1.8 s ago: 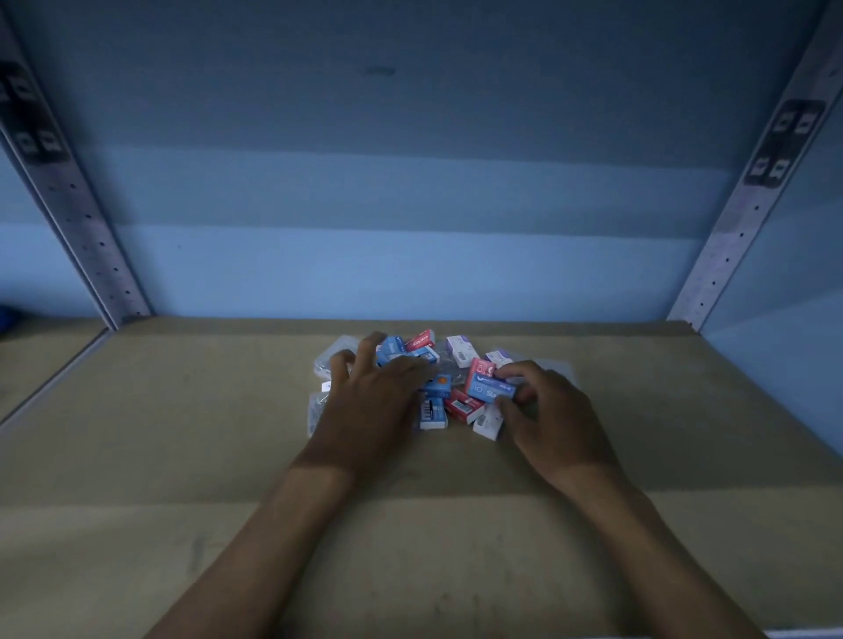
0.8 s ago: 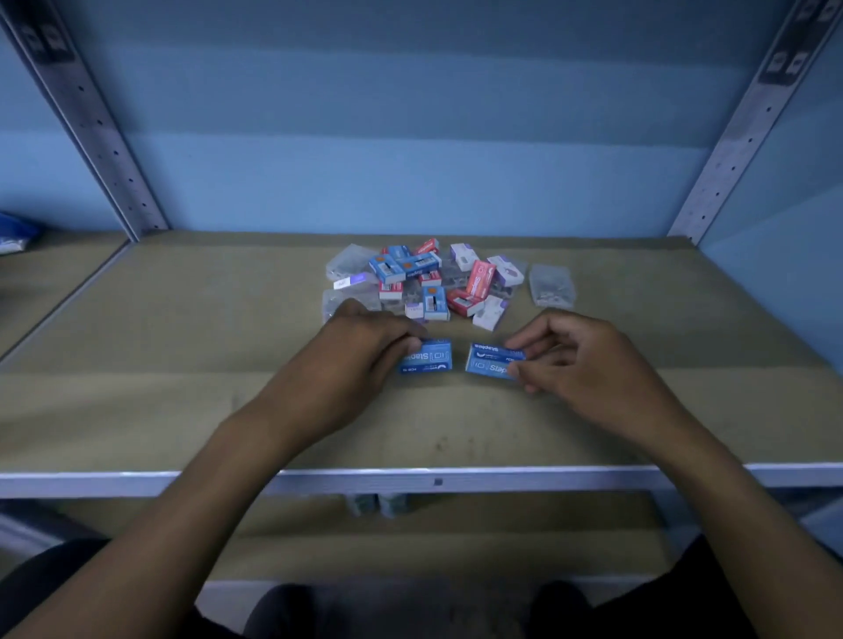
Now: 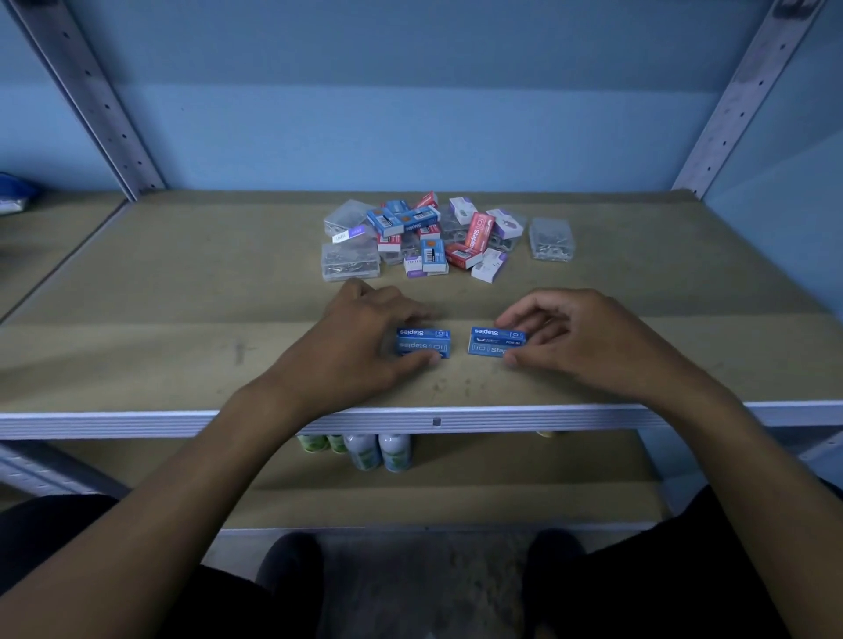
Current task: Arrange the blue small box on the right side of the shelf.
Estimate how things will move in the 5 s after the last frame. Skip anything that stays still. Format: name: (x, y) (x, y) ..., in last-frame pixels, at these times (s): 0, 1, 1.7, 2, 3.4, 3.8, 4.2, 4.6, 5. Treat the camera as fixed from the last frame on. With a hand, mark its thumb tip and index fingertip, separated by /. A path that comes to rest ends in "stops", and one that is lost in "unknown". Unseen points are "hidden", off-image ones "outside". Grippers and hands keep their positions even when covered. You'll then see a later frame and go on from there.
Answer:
small blue staples box: (497, 343) (496, 344) (504, 342) (602, 328) (725, 356) stops
small blue staples box: (423, 343) (422, 344) (438, 338) (532, 331) (516, 281) (667, 347) stops
small blue staples box: (383, 223) (383, 223) (383, 223) (383, 223) (383, 223) (383, 223) (383, 223) (383, 223) (397, 234)
left hand: (441, 352)/(439, 316) (411, 345)/(401, 334) (436, 334)/(440, 326) (535, 324)/(536, 319) (527, 270)/(518, 253) (397, 253)/(399, 240) (397, 279)/(408, 253) (394, 257)/(384, 213) (390, 256)/(401, 217)
right hand: (501, 360)/(499, 329) (504, 354)/(496, 334) (511, 337)/(501, 327) (615, 323)/(606, 312) (590, 264)/(583, 253) (542, 218)/(531, 205) (509, 272)/(485, 250) (460, 273)/(435, 236) (455, 285)/(432, 263)

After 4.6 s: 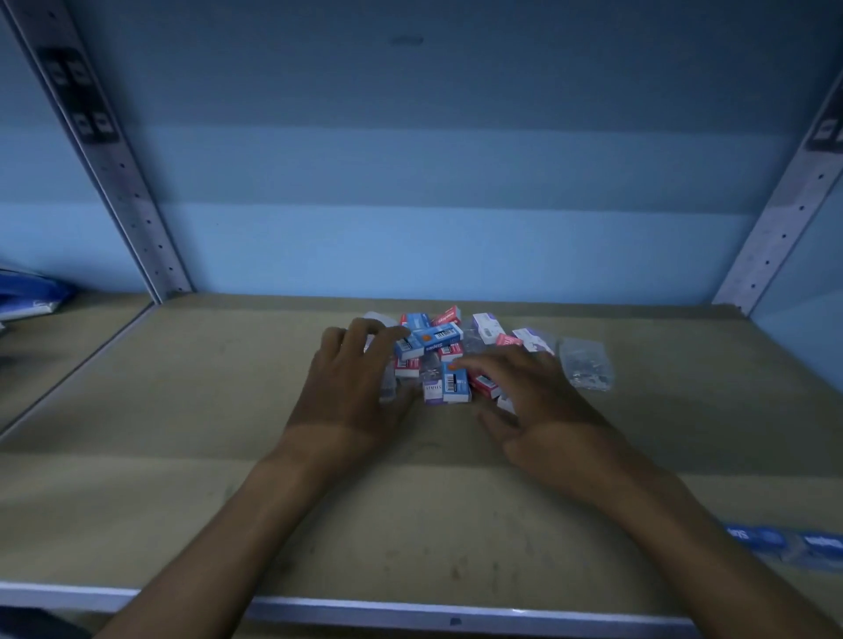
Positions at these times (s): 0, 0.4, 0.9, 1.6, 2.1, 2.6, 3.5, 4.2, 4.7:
small blue staples box: (456, 382) (456, 390) (489, 418) (534, 559) (541, 564) (542, 544) (536, 557) (739, 480) (798, 496)
small blue staples box: (408, 347) (414, 351) (435, 370) (440, 558) (442, 583) (446, 579) (452, 576) (679, 490) (740, 499)
left hand: (411, 386)/(402, 337) (407, 382)/(420, 339) (411, 376)/(445, 347) (450, 522)/(463, 496) (445, 537)/(450, 498) (435, 502)/(448, 499) (453, 532)/(459, 520) (655, 463)/(649, 456) (714, 474)/(702, 466)
right hand: (484, 408)/(457, 365) (479, 420)/(453, 392) (496, 399)/(467, 378) (529, 538)/(507, 508) (518, 558)/(502, 525) (543, 526)/(533, 501) (532, 534)/(519, 518) (724, 466)/(714, 447) (786, 486)/(772, 465)

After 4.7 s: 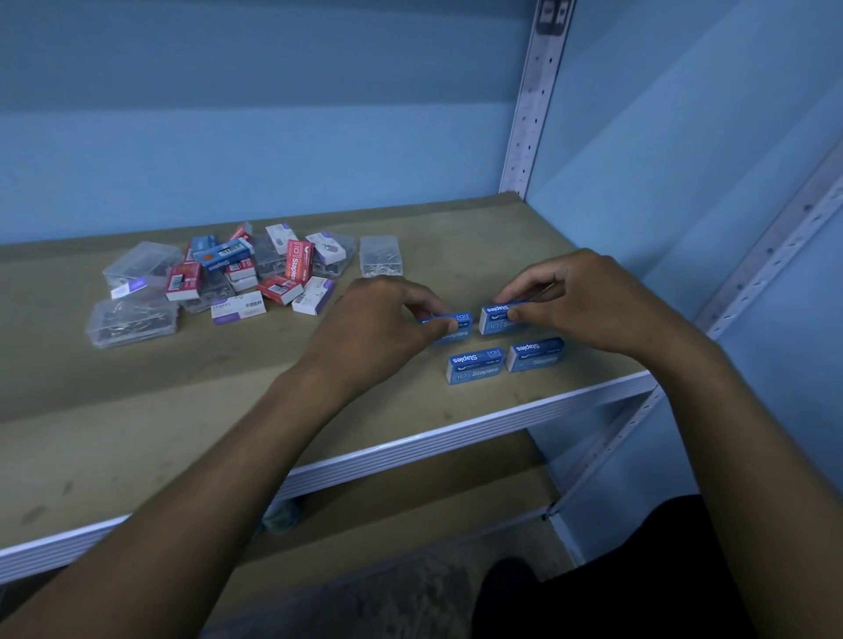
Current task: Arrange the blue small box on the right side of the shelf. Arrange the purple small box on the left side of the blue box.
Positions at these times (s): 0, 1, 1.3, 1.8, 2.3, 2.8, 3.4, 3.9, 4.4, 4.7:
small purple and white box: (314, 295) (314, 295) (314, 295) (314, 295) (310, 300) (308, 346) (295, 369) (296, 370) (292, 376) (297, 394)
small purple and white box: (237, 308) (237, 308) (237, 308) (241, 306) (245, 304) (232, 354) (206, 391) stops
left hand: (454, 319)/(451, 316) (468, 325)/(464, 322) (470, 325)/(462, 318) (295, 333)/(294, 309) (234, 335)/(230, 310) (238, 365)/(227, 341) (193, 369)/(215, 376) (141, 336)/(179, 351) (192, 391)/(194, 386) (190, 391)/(197, 387)
right hand: (509, 317)/(500, 303) (518, 325)/(509, 314) (513, 314)/(507, 299) (414, 280)/(395, 272) (343, 320)/(304, 295) (308, 364)/(288, 343) (305, 357)/(285, 359) (320, 328)/(294, 336) (286, 383)/(281, 375) (286, 406)/(285, 380)

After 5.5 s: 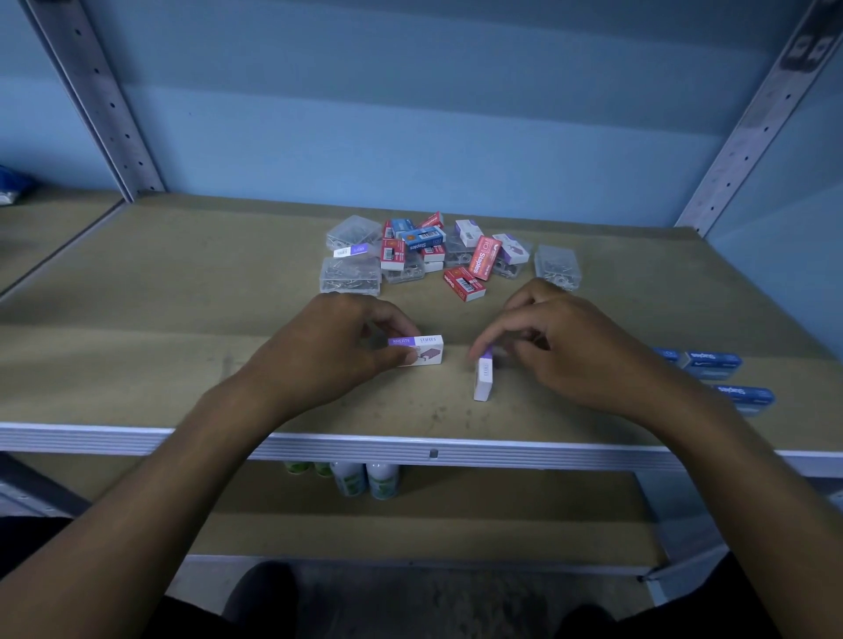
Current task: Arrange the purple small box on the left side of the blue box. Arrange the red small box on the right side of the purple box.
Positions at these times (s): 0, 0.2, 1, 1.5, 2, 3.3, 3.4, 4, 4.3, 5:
small purple and white box: (485, 375) (484, 370) (445, 394) stops
small purple and white box: (416, 350) (417, 350) (373, 388) (369, 394) stops
small red staples box: (464, 283) (464, 283) (464, 283) (464, 283) (462, 285) (463, 337) (464, 336) (495, 339) (557, 355) (595, 391)
small red staples box: (393, 254) (393, 254) (393, 254) (393, 254) (390, 248) (387, 342) (387, 343) (423, 332) (498, 354) (527, 392)
left hand: (417, 351)/(422, 343) (418, 351)/(423, 342) (370, 386)/(379, 374) (371, 338)/(375, 343) (381, 279)/(408, 242) (400, 336)/(408, 313) (396, 326)/(401, 314) (432, 324)/(433, 321) (510, 343)/(509, 339) (542, 387)/(541, 377)
right hand: (504, 348)/(470, 352) (466, 358)/(465, 333) (448, 395)/(429, 375) (465, 340)/(455, 331) (485, 314)/(467, 275) (492, 323)/(467, 323) (491, 320)/(467, 322) (505, 337)/(496, 329) (570, 354)/(558, 346) (607, 387)/(592, 376)

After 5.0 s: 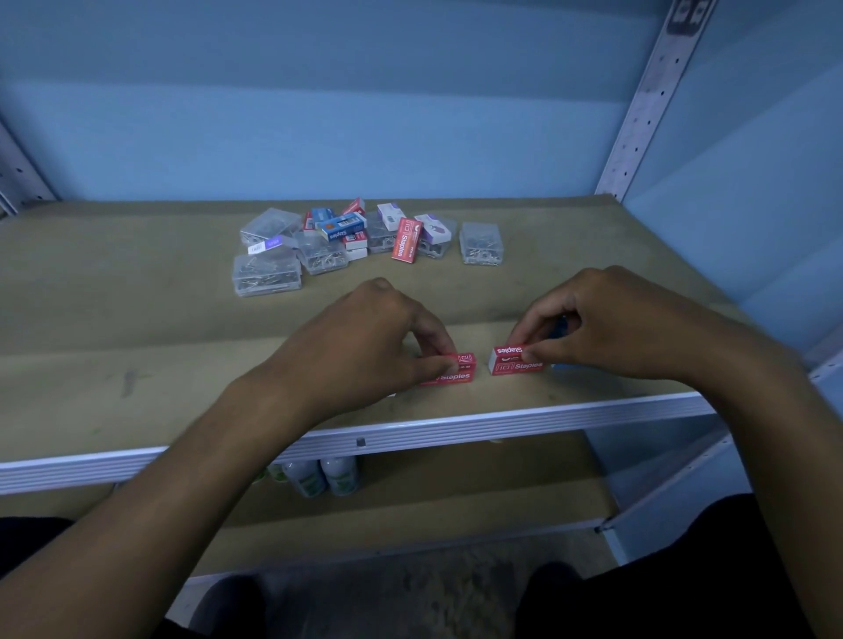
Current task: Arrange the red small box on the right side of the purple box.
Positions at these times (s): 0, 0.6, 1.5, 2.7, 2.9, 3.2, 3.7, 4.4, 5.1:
small red staples box: (407, 240) (407, 240) (405, 245) (426, 269) (424, 283) (424, 302) (420, 315) stops
small red staples box: (356, 242) (356, 242) (356, 242) (360, 256) (362, 256) (360, 269) (349, 317) (348, 326) (354, 321)
left hand: (457, 362)/(458, 352) (401, 307)/(396, 293) (381, 268)/(363, 245) (367, 261)/(366, 207) (373, 268)/(370, 225) (361, 291)/(383, 256) (339, 327)/(361, 283) (337, 291)/(331, 293) (347, 320)/(372, 289)
right hand: (523, 354)/(508, 345) (482, 304)/(470, 297) (418, 268)/(392, 226) (436, 250)/(397, 247) (423, 260)/(402, 229) (410, 283)/(386, 227) (406, 297)/(380, 261) (419, 308)/(407, 302) (422, 309)/(407, 305)

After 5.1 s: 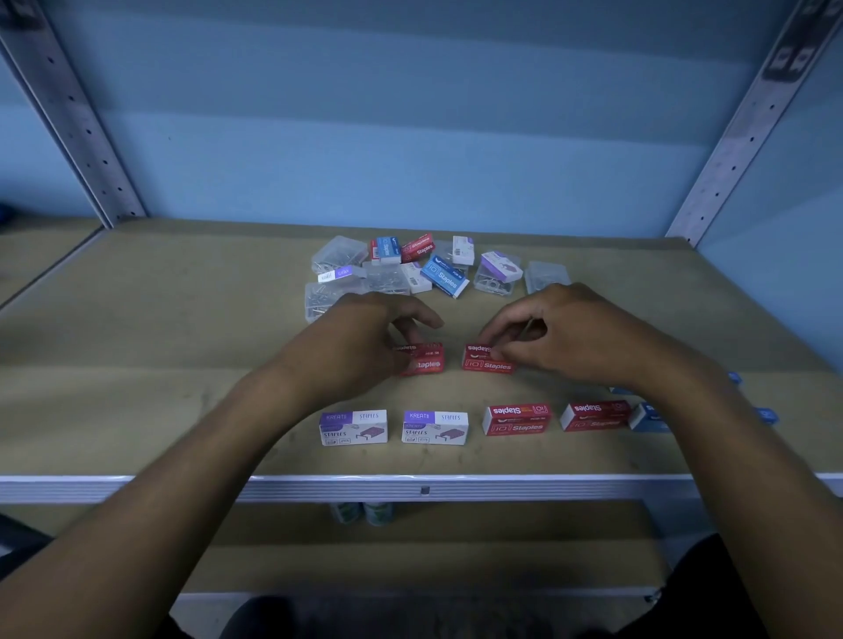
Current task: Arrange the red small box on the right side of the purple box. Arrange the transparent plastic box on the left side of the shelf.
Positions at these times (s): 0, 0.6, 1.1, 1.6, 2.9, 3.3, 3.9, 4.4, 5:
small red staples box: (487, 358) (520, 358) (586, 375) (586, 379) stops
small red staples box: (420, 358) (449, 358) (510, 370) (515, 374) (514, 376) (514, 376) (514, 376) (514, 376) hidden
transparent plastic paper clip box: (547, 277) (547, 277) (547, 277) (547, 277) (543, 305) (533, 301) (511, 320) (506, 314) (322, 353)
transparent plastic paper clip box: (329, 299) (329, 299) (329, 299) (329, 299) (370, 329) (393, 324) (407, 327) (387, 320) (197, 363)
left hand: (416, 359)/(443, 328) (452, 356)/(452, 343) (516, 369)/(515, 353) (522, 378)/(520, 354) (374, 357)/(383, 319) (403, 336)/(406, 310) (408, 296)/(420, 295) (388, 329)/(392, 296) (184, 372)/(202, 328)
right hand: (493, 353)/(479, 348) (523, 350)/(514, 343) (581, 364)/(572, 362) (581, 369)/(570, 366) (522, 327)/(544, 315) (527, 316)/(538, 293) (529, 294)/(516, 283) (510, 309)/(505, 289) (330, 351)/(323, 319)

